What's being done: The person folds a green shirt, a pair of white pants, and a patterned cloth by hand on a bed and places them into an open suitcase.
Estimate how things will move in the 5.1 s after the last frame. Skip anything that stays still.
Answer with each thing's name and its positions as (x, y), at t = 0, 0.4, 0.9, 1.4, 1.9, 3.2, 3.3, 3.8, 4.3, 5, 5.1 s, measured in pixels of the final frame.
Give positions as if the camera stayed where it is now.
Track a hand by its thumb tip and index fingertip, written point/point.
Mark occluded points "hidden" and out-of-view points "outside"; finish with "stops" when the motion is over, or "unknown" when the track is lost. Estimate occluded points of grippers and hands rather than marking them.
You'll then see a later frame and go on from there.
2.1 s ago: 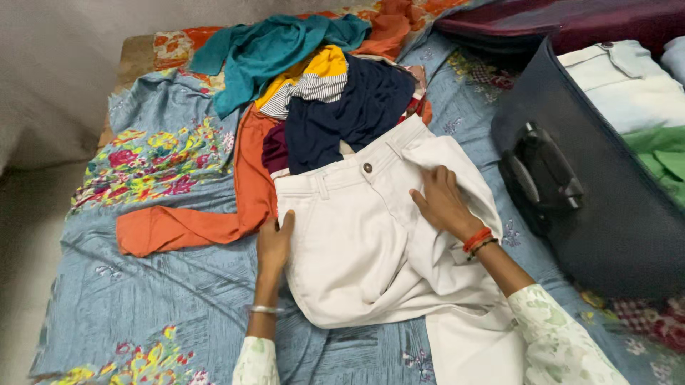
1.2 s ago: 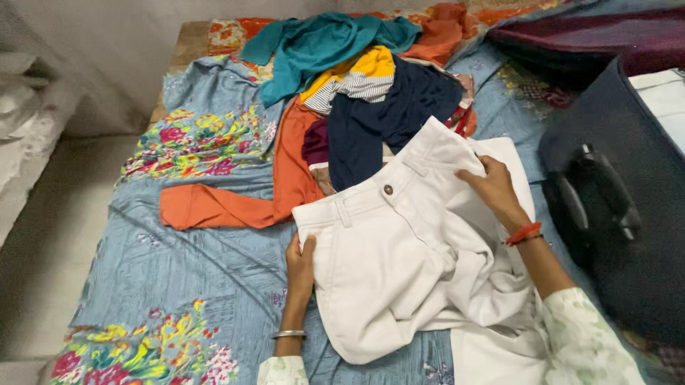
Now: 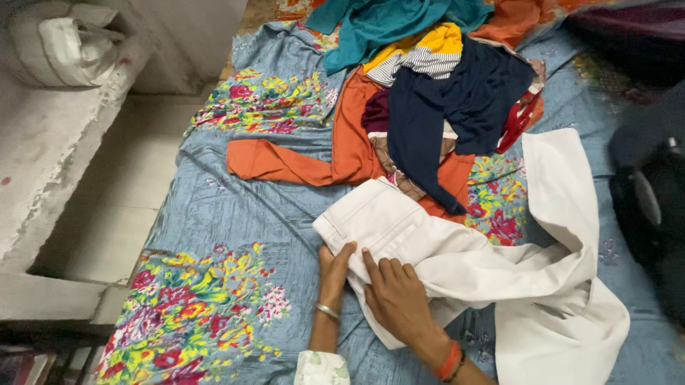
white pants: (466, 267) (398, 228) (379, 229) (380, 229) (378, 226) (376, 219) (379, 225) (363, 228) (378, 238) stops
left hand: (355, 242)/(354, 235) (253, 210)/(233, 204) (283, 245)/(225, 259) (378, 245)/(362, 214) (378, 245)/(358, 216) (385, 247)/(363, 217) (388, 247)/(363, 217) (461, 314)/(461, 261) (416, 238)/(426, 235) (416, 235)/(425, 233) (421, 239)/(429, 238)
right hand: (368, 286)/(367, 248) (460, 224)/(454, 211) (427, 247)/(428, 238) (433, 269)/(431, 260) (448, 212)/(452, 208) (372, 147)/(371, 139) (397, 185)/(397, 174) (518, 327)/(541, 295) (681, 295)/(639, 290) (639, 304)/(645, 272) (630, 300)/(637, 273)

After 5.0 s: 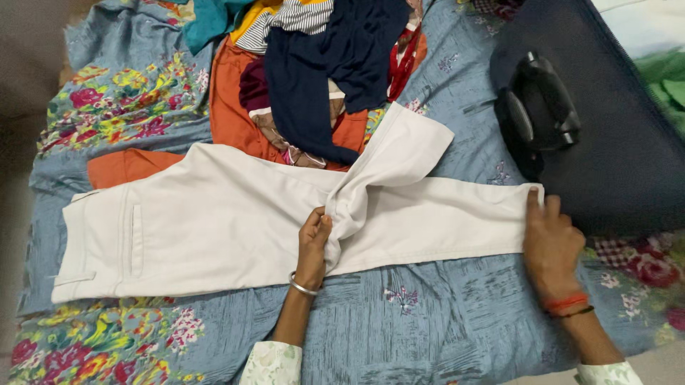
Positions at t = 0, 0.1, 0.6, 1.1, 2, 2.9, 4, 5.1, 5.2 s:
white pants: (294, 225) (292, 225) (301, 225) (313, 228) (305, 226) (339, 226) (319, 246) (336, 243) (338, 242)
left hand: (328, 215)/(339, 210) (334, 218)/(344, 214) (384, 266)/(396, 241) (374, 270)/(399, 244) (421, 275)/(431, 226) (401, 265)/(424, 216) (283, 232)/(317, 219) (419, 175)/(448, 167) (393, 181)/(419, 172)
right hand: (540, 222)/(540, 192) (531, 221)/(533, 195) (388, 179)/(411, 150) (523, 227)/(522, 221) (542, 233)/(548, 233) (568, 228)/(578, 207) (384, 301)/(372, 253) (502, 263)/(539, 247) (494, 265)/(534, 240)

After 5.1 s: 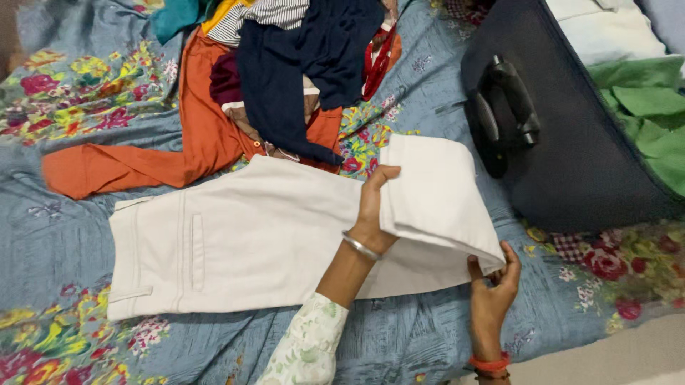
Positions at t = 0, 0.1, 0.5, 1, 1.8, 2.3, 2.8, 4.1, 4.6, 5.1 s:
white pants: (310, 235) (312, 234) (282, 236) (274, 246) (267, 236) (275, 237) (351, 233) (314, 247) (311, 242) (306, 239)
left hand: (395, 168)/(423, 161) (369, 173)/(395, 165) (227, 215)/(253, 205) (211, 248)/(206, 228) (261, 236)/(235, 205) (279, 239)/(254, 202) (387, 231)/(367, 191) (264, 230)/(279, 221) (250, 212)/(250, 219) (345, 234)/(312, 198)
right hand: (470, 255)/(504, 240) (463, 257)/(500, 233) (417, 271)/(398, 229) (356, 286)/(333, 241) (285, 264)/(289, 219) (377, 246)/(397, 216) (466, 234)/(448, 217) (324, 252)/(327, 210) (284, 255)/(302, 206) (364, 165)/(363, 153)

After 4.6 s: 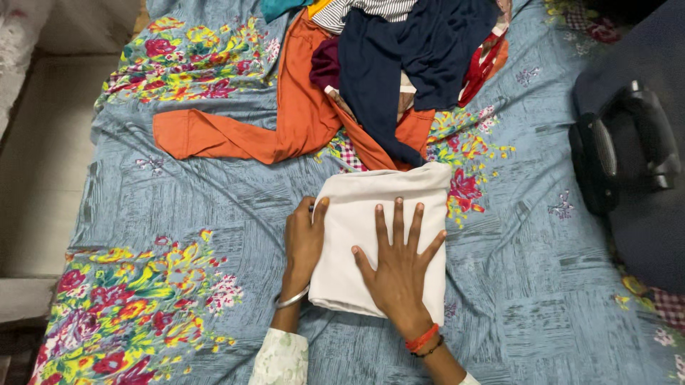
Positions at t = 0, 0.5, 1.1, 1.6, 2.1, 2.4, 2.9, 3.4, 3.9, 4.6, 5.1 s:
white pants: (380, 241) (379, 237) (379, 242) (385, 236) (389, 235) (389, 236) (386, 235) (386, 236) (388, 238) (389, 241) (392, 251)
left hand: (325, 199)/(322, 207) (418, 240)/(392, 197) (420, 239)/(391, 193) (404, 244)/(370, 202) (397, 239)/(364, 201) (396, 241)/(365, 203) (389, 240)/(365, 200) (363, 205)/(360, 173) (355, 201)/(352, 170) (355, 207)/(352, 177) (357, 212)/(353, 181)
right hand: (354, 249)/(380, 204) (451, 173)/(451, 160) (413, 155)/(418, 160) (346, 170)/(350, 166) (348, 165)/(348, 165) (388, 145)/(394, 151) (402, 159)/(407, 148) (385, 204)/(414, 171) (413, 217)/(446, 186) (413, 220)/(447, 189) (433, 229)/(457, 205)

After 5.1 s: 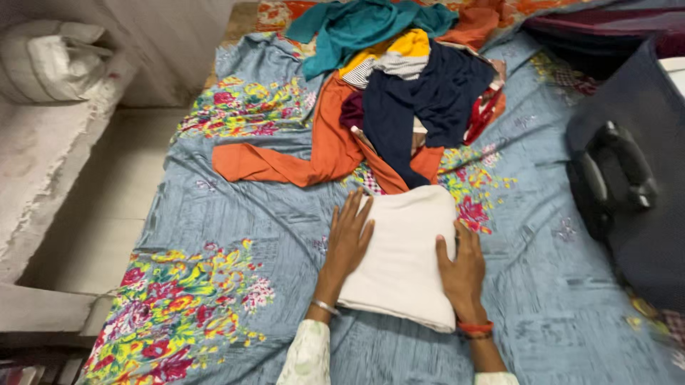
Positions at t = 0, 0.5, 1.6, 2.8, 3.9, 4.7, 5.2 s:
white pants: (401, 257) (404, 249) (449, 259) (447, 256) (446, 251) (445, 261) (445, 262)
left hand: (372, 222)/(370, 196) (368, 219)/(369, 196) (406, 247)/(405, 225) (413, 252)/(402, 219) stops
right hand: (437, 238)/(458, 220) (424, 265)/(449, 231) (453, 343)/(450, 288) (455, 284)/(460, 273) (456, 272)/(479, 239) (488, 288)/(527, 268) (497, 270)/(507, 277)

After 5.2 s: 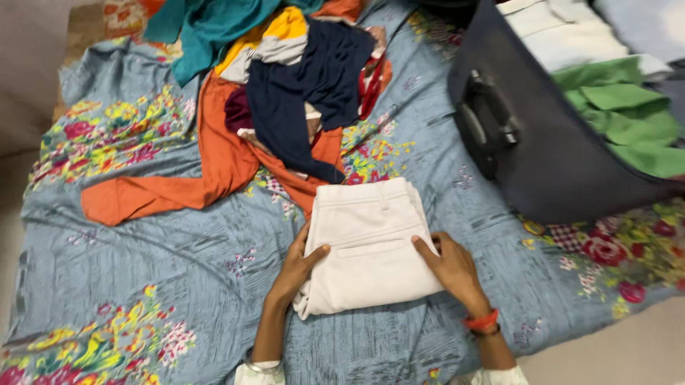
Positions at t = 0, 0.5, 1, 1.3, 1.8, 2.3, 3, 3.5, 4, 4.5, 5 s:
white pants: (369, 248) (405, 242) (477, 238) (542, 222) outside outside outside outside (672, 115) outside outside
left hand: (330, 249)/(319, 217) (354, 239)/(344, 202) (426, 220)/(427, 166) (486, 186)/(493, 126) outside/(645, 1) (626, 85)/(656, 59) (636, 68)/(672, 54) (635, 82)/outside (639, 83)/(659, 72) (633, 89)/(668, 70) (620, 116)/(638, 97)
right hand: (416, 241)/(429, 243) (482, 256)/(475, 230) (554, 253)/(543, 215) (626, 250)/(657, 179) outside outside outside outside outside outside (649, 117)/(645, 90)

